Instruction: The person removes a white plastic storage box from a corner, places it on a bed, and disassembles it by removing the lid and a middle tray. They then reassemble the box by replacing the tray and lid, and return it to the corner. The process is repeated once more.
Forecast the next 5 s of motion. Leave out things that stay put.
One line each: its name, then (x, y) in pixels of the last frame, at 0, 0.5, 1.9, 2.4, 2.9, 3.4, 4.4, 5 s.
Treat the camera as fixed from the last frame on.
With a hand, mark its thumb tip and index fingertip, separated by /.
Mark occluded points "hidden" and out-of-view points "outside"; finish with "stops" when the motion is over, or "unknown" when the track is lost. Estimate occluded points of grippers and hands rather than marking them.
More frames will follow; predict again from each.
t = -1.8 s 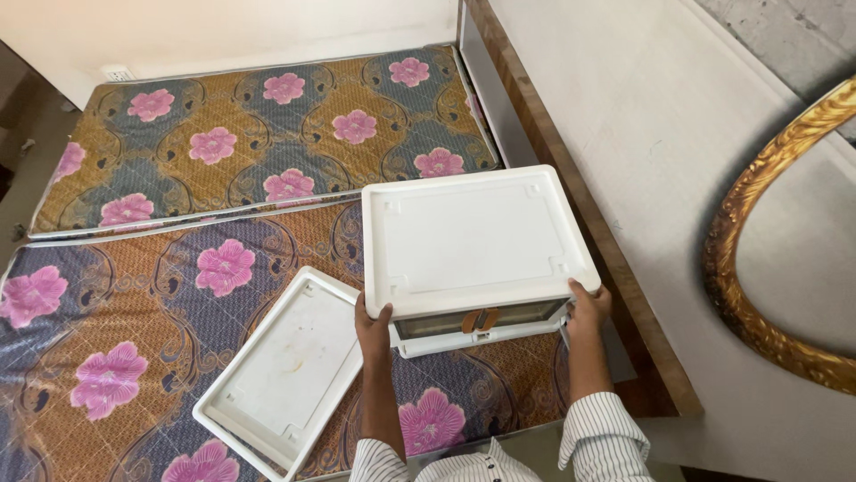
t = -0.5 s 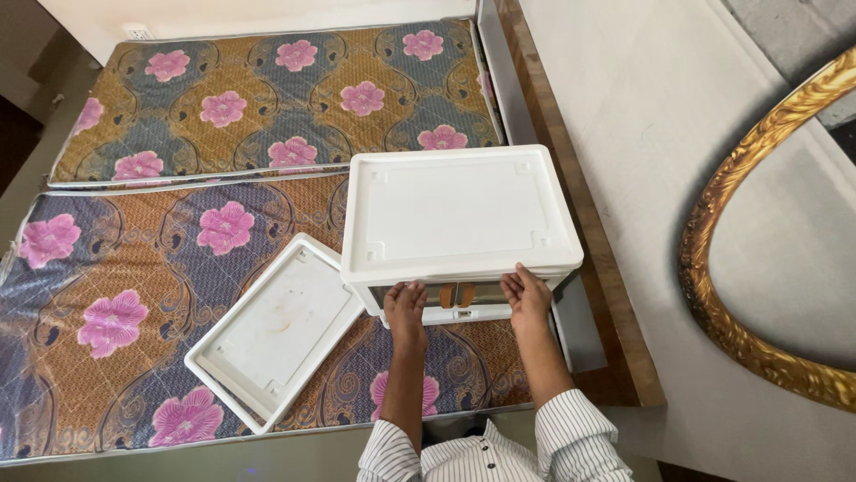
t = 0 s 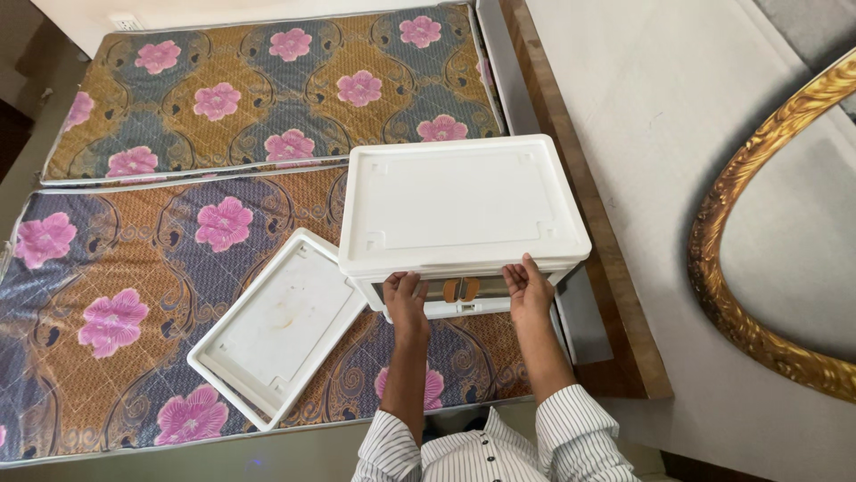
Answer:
white plastic lid: (460, 202) (463, 199) (460, 184) (423, 192) (337, 213) (251, 269) (275, 315) (273, 316)
left hand: (410, 275)/(403, 272) (398, 259)/(397, 252) (393, 260)/(388, 257) (368, 272)/(365, 268) (306, 307)/(304, 306) (245, 369)/(244, 367) (261, 381)/(259, 382) (271, 374)/(277, 373)
right hand: (526, 257)/(524, 265) (529, 244)/(535, 251) (535, 247)/(549, 230) (507, 238)/(518, 222) (424, 241)/(424, 230) (343, 268)/(339, 260) (344, 290)/(343, 288) (338, 303)/(341, 293)

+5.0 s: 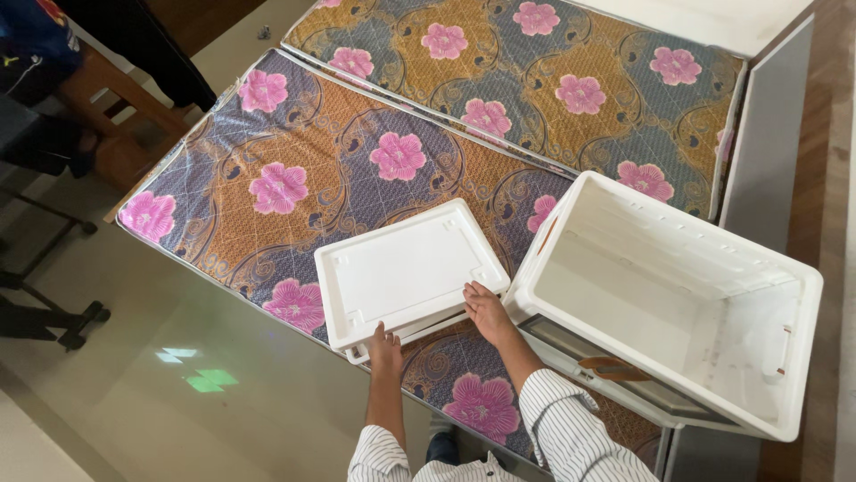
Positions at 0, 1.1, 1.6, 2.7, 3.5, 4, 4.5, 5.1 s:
white rectangular plastic rim frame: (669, 295) (669, 295) (665, 284) (661, 283) (663, 284) (660, 285) (667, 284) (655, 278)
left hand: (379, 317)/(381, 316) (524, 292)/(526, 276) (600, 330)/(605, 315) (591, 331)/(599, 325) (590, 332)/(594, 322) (571, 321)/(576, 310) (574, 320)/(574, 301) (527, 281)/(512, 249)
right hand: (468, 292)/(471, 282) (617, 324)/(626, 302) (658, 369)/(672, 357) (665, 364)/(666, 360) (664, 366)/(670, 355) (662, 366)/(668, 357) (671, 371)/(700, 370) (755, 392)/(768, 382)

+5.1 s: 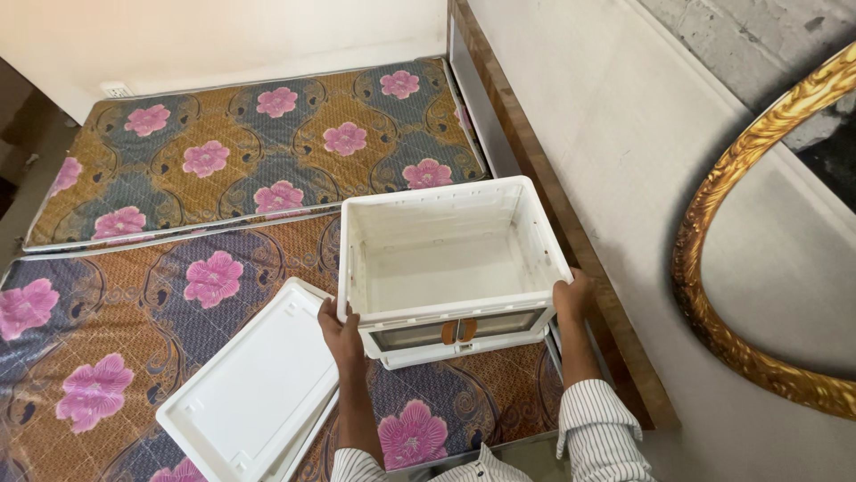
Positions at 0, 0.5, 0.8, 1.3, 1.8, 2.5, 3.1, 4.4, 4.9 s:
white rectangular plastic rim frame: (452, 248) (453, 245) (453, 246) (451, 249) (448, 248) (444, 248) (445, 248) (289, 301) (234, 347)
left hand: (357, 314)/(332, 297) (354, 308)/(340, 295) (351, 309)/(340, 299) (349, 309)/(339, 303) (346, 305)/(339, 301) (377, 309)/(371, 301) (382, 316)/(384, 307) (259, 405)/(255, 399) (213, 458)/(208, 452)
right hand: (561, 282)/(565, 269) (562, 276)/(571, 269) (561, 274)/(569, 267) (559, 276)/(567, 268) (559, 278)/(565, 267) (553, 285)/(583, 288) (515, 296)/(517, 290) (382, 307)/(384, 299) (328, 334)/(330, 327)

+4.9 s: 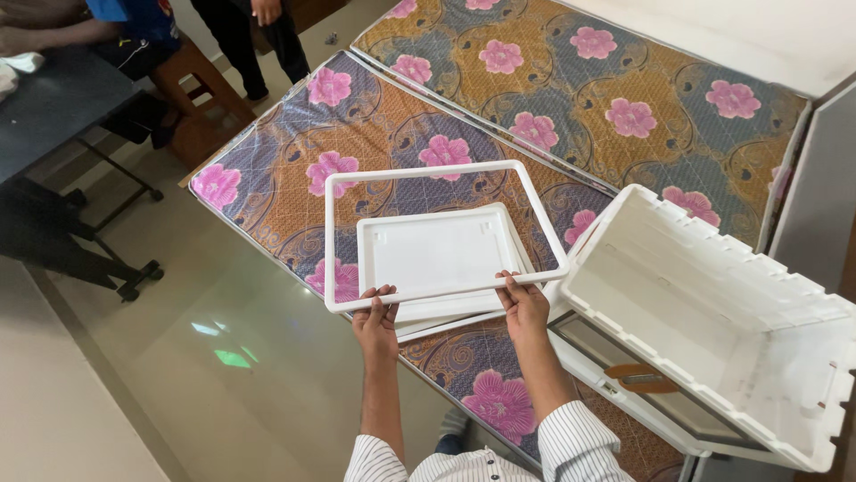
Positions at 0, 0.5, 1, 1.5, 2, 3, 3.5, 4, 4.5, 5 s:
white rectangular plastic rim frame: (439, 233) (437, 263) (439, 267) (427, 264) stops
white collapsible storage box: (695, 328) (695, 328) (695, 328) (695, 328) (695, 328) (688, 326) (679, 321) (665, 319) (653, 322) (641, 326)
left hand: (376, 299)/(374, 291) (377, 305)/(377, 298) (401, 304)/(405, 312) (452, 289)/(453, 279) (560, 297)/(563, 277) (588, 311)/(592, 288) (593, 305)/(597, 280) (610, 295)/(611, 268) (622, 258)/(624, 234) (627, 233)/(631, 195)
right hand: (510, 281)/(514, 275) (494, 290)/(495, 287) (490, 296)/(486, 294) (522, 290)/(520, 276) (674, 350)/(681, 335) (753, 420)/(799, 423) (753, 413)/(794, 417) (727, 378)/(773, 377) (747, 327)/(790, 317) (756, 312)/(800, 288)

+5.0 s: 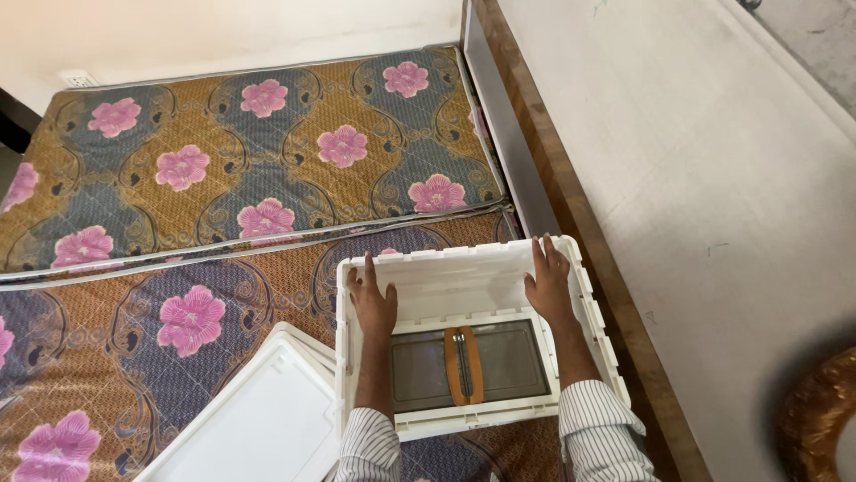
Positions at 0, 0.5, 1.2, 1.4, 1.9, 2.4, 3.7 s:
left hand: (391, 286)/(365, 254) (387, 288)/(368, 265) (387, 338)/(364, 319) (400, 355)/(379, 333) (457, 381)/(452, 350) (505, 386)/(501, 351) (407, 445)/(409, 405)
right hand: (527, 276)/(536, 241) (530, 282)/(536, 249) (543, 331)/(549, 310) (544, 352)/(553, 328) (644, 401)/(635, 363) (693, 412)/(665, 374) (576, 426)/(555, 395)

